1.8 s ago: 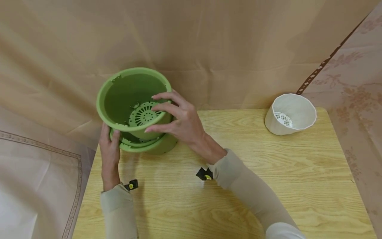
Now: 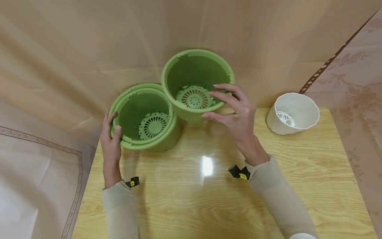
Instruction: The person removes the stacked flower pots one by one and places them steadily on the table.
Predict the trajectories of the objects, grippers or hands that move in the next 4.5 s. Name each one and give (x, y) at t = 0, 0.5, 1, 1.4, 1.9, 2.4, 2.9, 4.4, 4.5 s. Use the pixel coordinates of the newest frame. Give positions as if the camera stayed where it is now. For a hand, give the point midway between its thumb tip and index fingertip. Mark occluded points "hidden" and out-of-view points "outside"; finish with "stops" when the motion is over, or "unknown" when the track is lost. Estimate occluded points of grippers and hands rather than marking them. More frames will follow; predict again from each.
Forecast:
small green plastic flower pot: (198, 84) (215, 88) (225, 92) (231, 100) (238, 104) (244, 107) (247, 107) (248, 111) (248, 111)
right hand: (207, 103) (222, 105) (231, 110) (237, 117) (243, 121) (249, 124) (250, 124) (250, 128) (250, 128)

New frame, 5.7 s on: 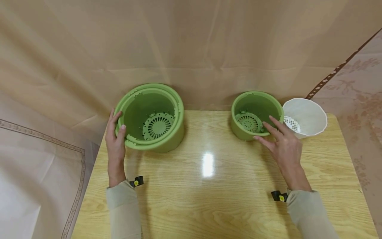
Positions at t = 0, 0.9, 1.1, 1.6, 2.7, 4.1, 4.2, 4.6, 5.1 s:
right hand: (260, 130) (254, 125) (247, 123) (230, 119) (200, 116) (168, 124) (166, 124) (163, 127) (166, 132)

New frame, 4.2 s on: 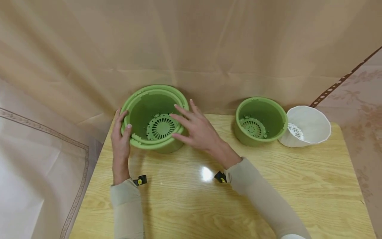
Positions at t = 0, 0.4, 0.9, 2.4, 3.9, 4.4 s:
right hand: (171, 125) (168, 127) (170, 133) (171, 137) (173, 136) (173, 134)

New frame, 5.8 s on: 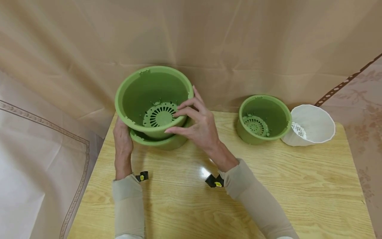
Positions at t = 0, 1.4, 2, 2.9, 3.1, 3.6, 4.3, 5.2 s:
medium green plastic flower pot: (155, 102) (156, 90) (171, 86) (198, 85) (207, 84) (216, 84) (227, 82) (225, 93)
right hand: (172, 124) (181, 120) (192, 116) (215, 115) (222, 113) (231, 112) (242, 111) (238, 116)

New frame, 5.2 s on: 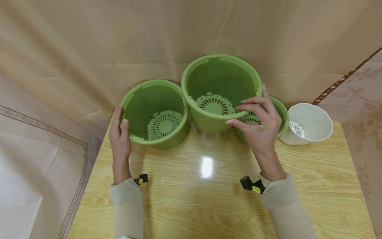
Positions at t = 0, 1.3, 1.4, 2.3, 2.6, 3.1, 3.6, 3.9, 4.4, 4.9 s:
medium green plastic flower pot: (221, 92) (221, 99) (221, 100) (220, 106) (220, 107) (220, 109) (219, 111) (219, 112) (218, 113) (216, 115)
right hand: (235, 115) (233, 121) (232, 122) (231, 127) (230, 129) (230, 130) (229, 130) (229, 131) (228, 133) (225, 136)

